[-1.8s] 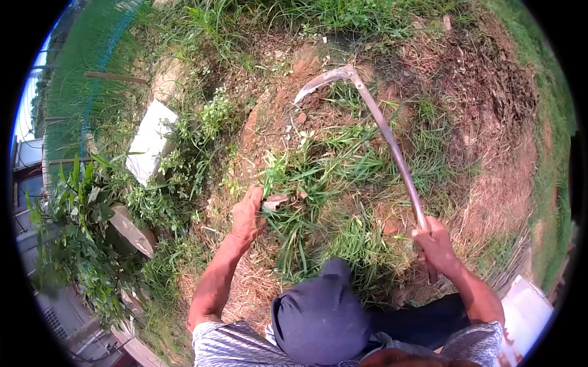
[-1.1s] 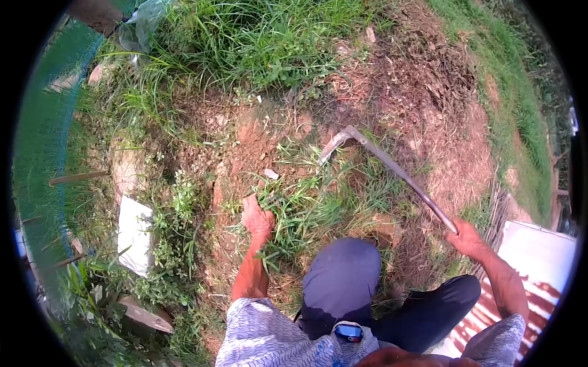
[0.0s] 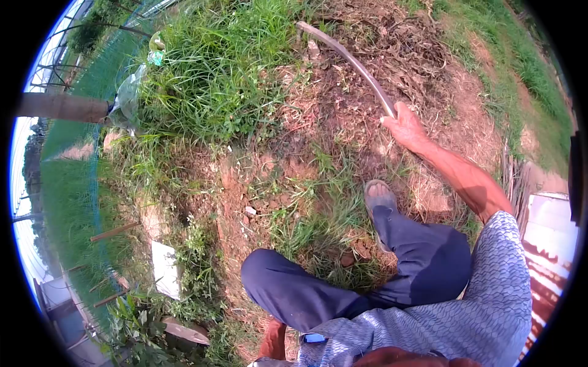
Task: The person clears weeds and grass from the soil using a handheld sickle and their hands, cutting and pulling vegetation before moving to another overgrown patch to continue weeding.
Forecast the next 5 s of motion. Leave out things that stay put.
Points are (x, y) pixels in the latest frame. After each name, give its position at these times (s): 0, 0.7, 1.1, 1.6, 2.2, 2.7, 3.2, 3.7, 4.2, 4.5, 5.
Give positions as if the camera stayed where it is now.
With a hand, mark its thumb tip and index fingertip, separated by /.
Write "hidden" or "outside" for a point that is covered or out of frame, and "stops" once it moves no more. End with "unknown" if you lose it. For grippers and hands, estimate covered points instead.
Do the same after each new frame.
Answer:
sickle with wooden handle: (354, 61) (379, 53) (403, 80) (439, 85) (362, 135) (329, 114) (334, 76) (298, 89) (327, 80) (291, 93) (336, 113)
bunch of leafy weeds and grass: hidden hidden hidden (243, 97) (243, 113) (234, 118) (255, 107) (244, 108) (259, 116) (243, 108) (248, 114)
left hand: (283, 281)/(273, 268) (312, 263)/(312, 254) (332, 195)/(331, 188) (283, 101)/(279, 87) (264, 122)/(261, 124) (253, 115)/(250, 114) (259, 106)/(255, 102) (238, 95)/(237, 94) (251, 123)/(250, 121) (236, 102)/(233, 89) (239, 118)/(239, 112)
right hand: (389, 121)/(396, 118) (395, 102)/(399, 105) (419, 150)/(422, 151) (429, 177)/(434, 179) (402, 188)/(407, 187) (372, 161)/(380, 162) (365, 126)/(372, 128) (321, 127)/(332, 128) (359, 131)/(367, 131) (319, 134)/(329, 138) (386, 163)/(393, 160)

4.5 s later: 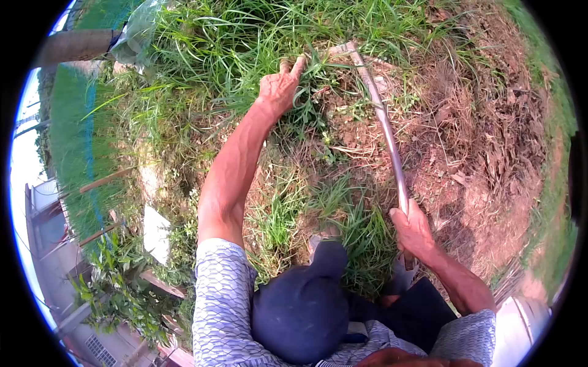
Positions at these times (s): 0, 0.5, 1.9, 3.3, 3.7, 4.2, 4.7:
sickle with wooden handle: (384, 121) (420, 170) (401, 167) (431, 190) (445, 182) stops
bunch of leafy weeds and grass: (303, 106) (311, 125) (299, 129) (327, 194) (299, 163) (315, 164) (339, 161)
left hand: (294, 85)/(297, 63) (292, 117)/(295, 109) (282, 114)/(282, 108) (307, 201)/(298, 197) (282, 161)/(281, 154) (310, 161)/(312, 146) (335, 156)/(339, 126)
right hand: (394, 211)/(401, 215) (435, 272)/(442, 268) (431, 259)/(437, 256) (451, 277)/(457, 276) (440, 279)/(443, 278) (438, 265)/(440, 267) (435, 264)/(437, 267)

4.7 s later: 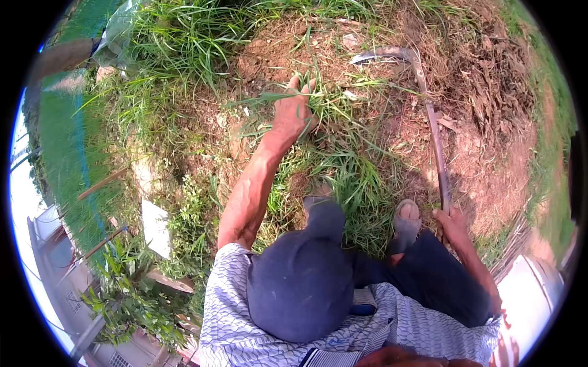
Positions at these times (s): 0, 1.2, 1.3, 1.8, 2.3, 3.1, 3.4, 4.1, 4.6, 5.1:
sickle with wooden handle: (434, 128) (429, 118) (430, 119) (452, 111) (467, 101) outside outside (455, 17) (414, 20) (435, 17)
bunch of leafy weeds and grass: (317, 110) (353, 133) (356, 113) (302, 80) (292, 86) (293, 86) (301, 86) (348, 150) stops
left hand: (315, 110)/(314, 81) (347, 140)/(347, 118) (354, 99)/(351, 79) (284, 60)/(289, 67) (237, 69)/(252, 63) (256, 65)/(266, 59) (285, 49)/(286, 34) (388, 11)/(387, 1) outside outside
right hand: (436, 212)/(439, 215) (430, 211)/(433, 215) (430, 212)/(433, 215) (437, 216)/(439, 219) (448, 221)/(454, 219) (438, 81)/(444, 91) (435, 67)/(438, 78) (479, 94)/(478, 101) (445, 86)/(451, 84) (461, 83)/(464, 90)

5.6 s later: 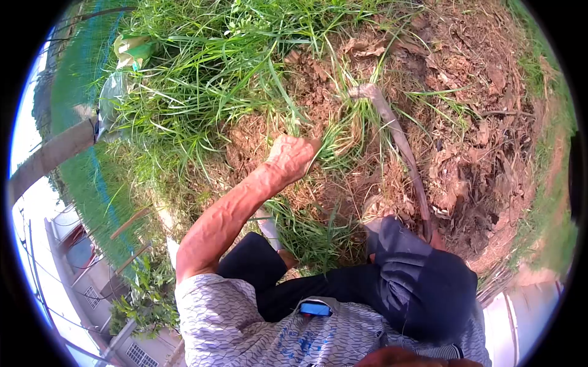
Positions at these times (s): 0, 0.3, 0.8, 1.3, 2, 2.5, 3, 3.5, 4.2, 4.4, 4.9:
sickle with wooden handle: (407, 154) (438, 106) (397, 62) (434, 73) (423, 125) (360, 60) (444, 140) (353, 78) (335, 28) (341, 44) (317, 59)
bunch of grass with pale stems: hidden hidden outside (283, 25) (276, 37) (274, 42) (311, 131) (281, 68) (271, 48) (266, 53) (267, 56)
left hand: (308, 153)/(310, 148) (305, 85)/(307, 82) (310, 22)/(311, 12) (292, 53)/(295, 48) (283, 60)/(287, 53) (263, 36)/(274, 9) (283, 140)/(293, 130) (264, 76)/(262, 62) (250, 48)/(259, 20) (248, 57)/(249, 55) (250, 60)/(251, 60)
right hand: (427, 250)/(432, 247) (433, 213)/(436, 215) (404, 151)/(409, 153) (426, 174)/(428, 178) (426, 227)/(432, 226) (381, 149)/(392, 151) (437, 245)/(442, 245) (384, 164)/(395, 164) (356, 103)/(366, 105) (377, 140)/(386, 140) (354, 140)/(366, 146)

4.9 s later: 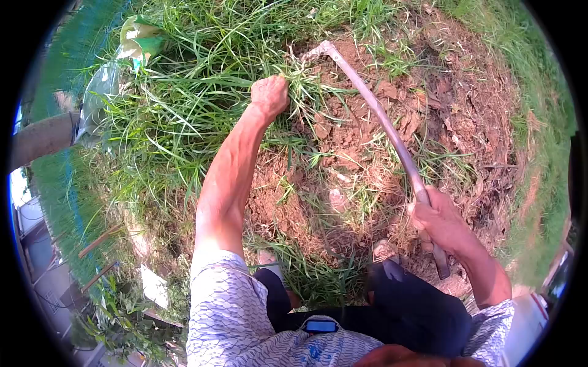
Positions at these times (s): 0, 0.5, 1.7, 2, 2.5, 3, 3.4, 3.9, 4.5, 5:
sickle with wooden handle: (383, 119) (380, 116) (364, 154) (392, 152) (408, 180) (384, 170) (342, 137) (353, 164) (432, 155) (457, 170)
bunch of grass with pale stems: (299, 90) (297, 96) (283, 128) (329, 220) (312, 166) (288, 152) (279, 162) (269, 154) (315, 163) (384, 232)
left hand: (280, 91)/(279, 90) (275, 99)/(275, 91) (265, 128)/(262, 123) (302, 223)/(319, 205) (289, 171)/(285, 165) (267, 154)/(267, 130) (258, 165)/(261, 148) (253, 146)/(250, 145) (304, 171)/(314, 143) (374, 237)/(377, 219)
right hand: (413, 206)/(417, 209) (412, 204)/(418, 202) (398, 237)/(405, 232) (413, 245)/(419, 242) (422, 267)/(427, 265) (409, 260)/(415, 257) (378, 215)/(386, 212) (398, 243)/(407, 237) (430, 250)/(436, 248) (437, 261)/(440, 260)

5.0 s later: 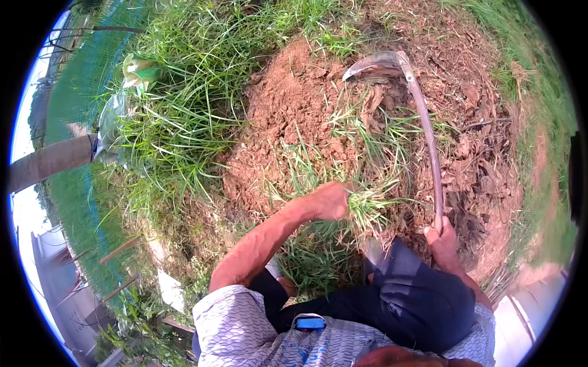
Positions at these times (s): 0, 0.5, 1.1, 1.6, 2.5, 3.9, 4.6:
sickle with wooden handle: (427, 128) (414, 128) (396, 78) (401, 31) (400, 136) (380, 60) (389, 87)
bunch of grass with pale stems: (360, 204) (301, 140) (307, 150) stops
left hand: (349, 208)/(352, 192) (310, 136)/(305, 130) (304, 159)/(301, 160) (304, 152)/(300, 145) (300, 154)/(301, 164) (304, 155)/(295, 148) (298, 152)/(294, 156)
right hand: (427, 230)/(432, 230) (413, 220)/(415, 222) (402, 142)/(402, 149) (404, 86)/(407, 94) (418, 230)/(426, 232) (394, 119)/(402, 125) (400, 157)/(403, 164)

